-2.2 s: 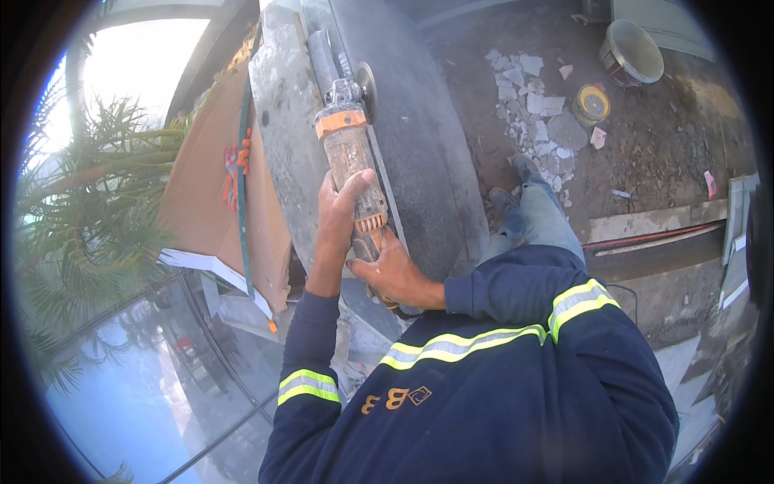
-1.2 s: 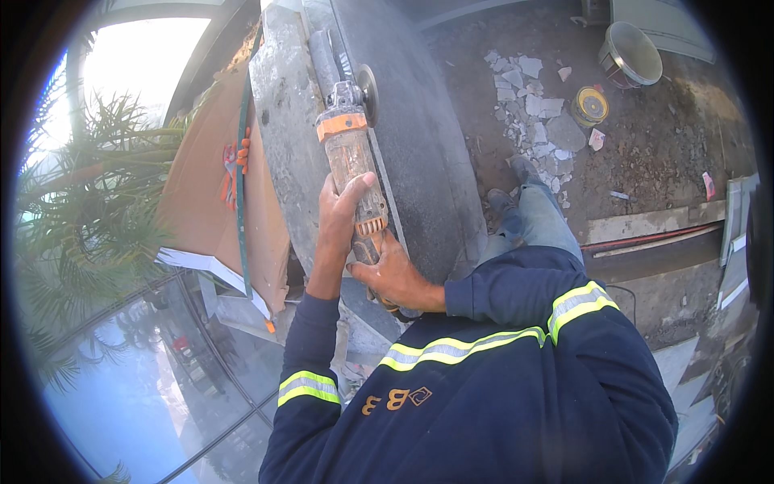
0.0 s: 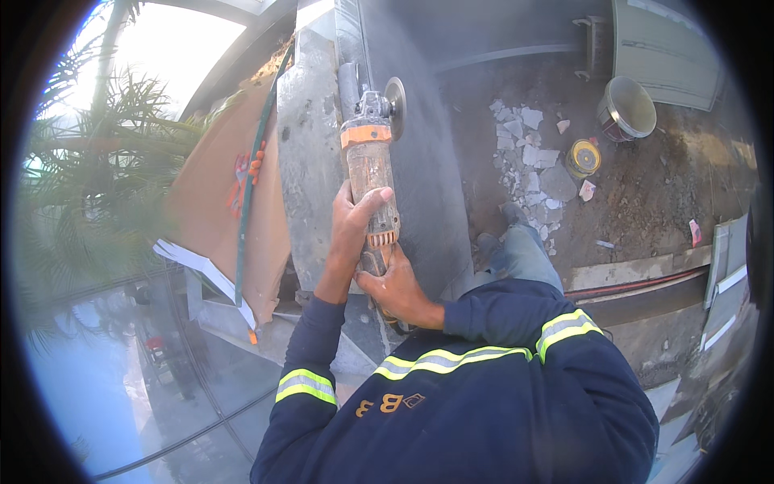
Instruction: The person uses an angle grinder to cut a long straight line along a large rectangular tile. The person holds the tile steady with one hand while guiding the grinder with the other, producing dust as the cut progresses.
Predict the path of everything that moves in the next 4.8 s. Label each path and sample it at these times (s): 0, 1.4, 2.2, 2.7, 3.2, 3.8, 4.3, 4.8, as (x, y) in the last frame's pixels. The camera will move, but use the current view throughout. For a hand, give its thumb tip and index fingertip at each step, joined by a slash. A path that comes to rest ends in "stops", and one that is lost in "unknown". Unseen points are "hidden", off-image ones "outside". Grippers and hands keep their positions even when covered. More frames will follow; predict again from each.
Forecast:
orange and gray angle grinder: (374, 188) (323, 258) (359, 305) (391, 397) (401, 385) (353, 291) (344, 345) (342, 342)
left hand: (387, 190)/(378, 178) (301, 266)/(299, 252) (346, 314)/(331, 291) (396, 409)/(379, 383) (416, 398)/(401, 373) (346, 290)/(351, 264) (328, 351)/(342, 318) (331, 349)/(346, 321)
right hand: (358, 276)/(372, 235) (359, 175)/(354, 162) (372, 193)/(366, 176) (455, 413)/(443, 377) (434, 411)/(438, 379) (370, 353)/(379, 321) (372, 313)/(384, 304) (380, 312)/(382, 309)

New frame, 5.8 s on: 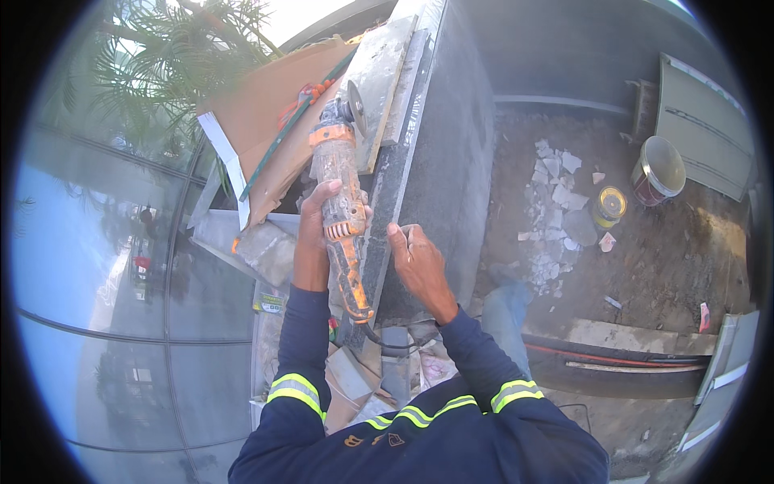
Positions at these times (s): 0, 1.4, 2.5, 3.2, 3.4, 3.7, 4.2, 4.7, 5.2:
orange and gray angle grinder: (340, 191) (408, 96) (405, 97) (405, 105) (406, 104) (407, 99) (408, 92) (402, 93) (404, 99)
left hand: (333, 183)/(355, 182) (419, 84)/(418, 93) (417, 85)/(416, 94) (417, 94)/(415, 102) (418, 94)/(416, 101) (420, 89)/(417, 95) stops
right hand: (384, 231)/(400, 241) (371, 138)/(385, 134) (368, 138)/(380, 131) (369, 146)/(379, 139) (369, 146)/(379, 140) (369, 143)/(380, 136) (371, 132)/(379, 128) (366, 133)/(371, 132) (367, 140)/(377, 136)

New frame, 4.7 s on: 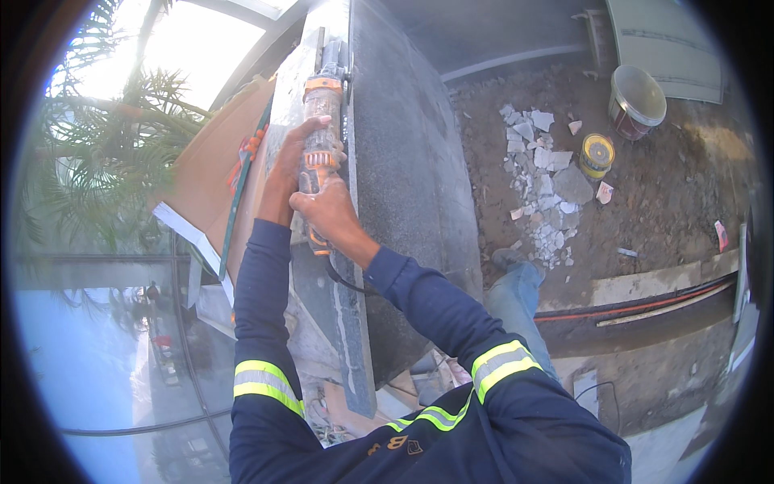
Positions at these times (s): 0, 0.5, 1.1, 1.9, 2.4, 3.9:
right hand: (298, 196)/(304, 190) (301, 204)/(313, 191) (301, 208)/(311, 193) (300, 201)/(307, 192) (301, 213)/(306, 212) (302, 209)/(308, 211)

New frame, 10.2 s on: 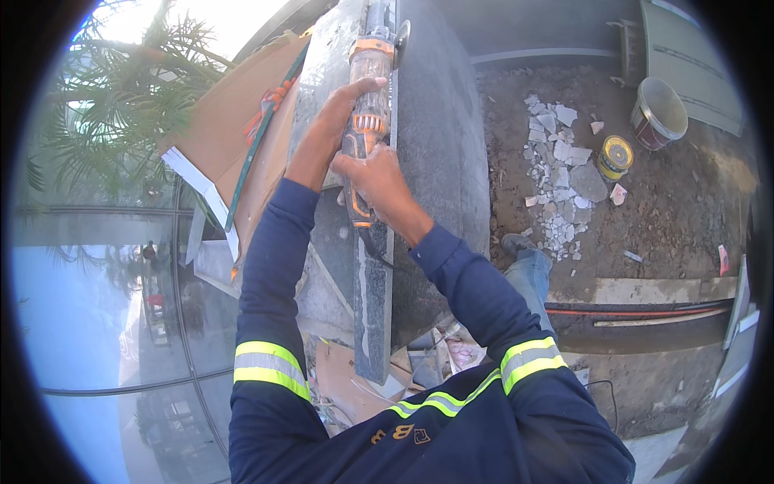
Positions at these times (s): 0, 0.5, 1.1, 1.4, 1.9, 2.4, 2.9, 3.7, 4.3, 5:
right hand: (335, 161)/(338, 161) (334, 162)/(338, 160) (334, 152)/(338, 150) (334, 160)/(339, 159) (337, 166)/(339, 169) (334, 156)/(339, 153) (334, 171)/(336, 169) (334, 159)/(339, 155) (337, 173)/(337, 177) (335, 166)/(339, 162)

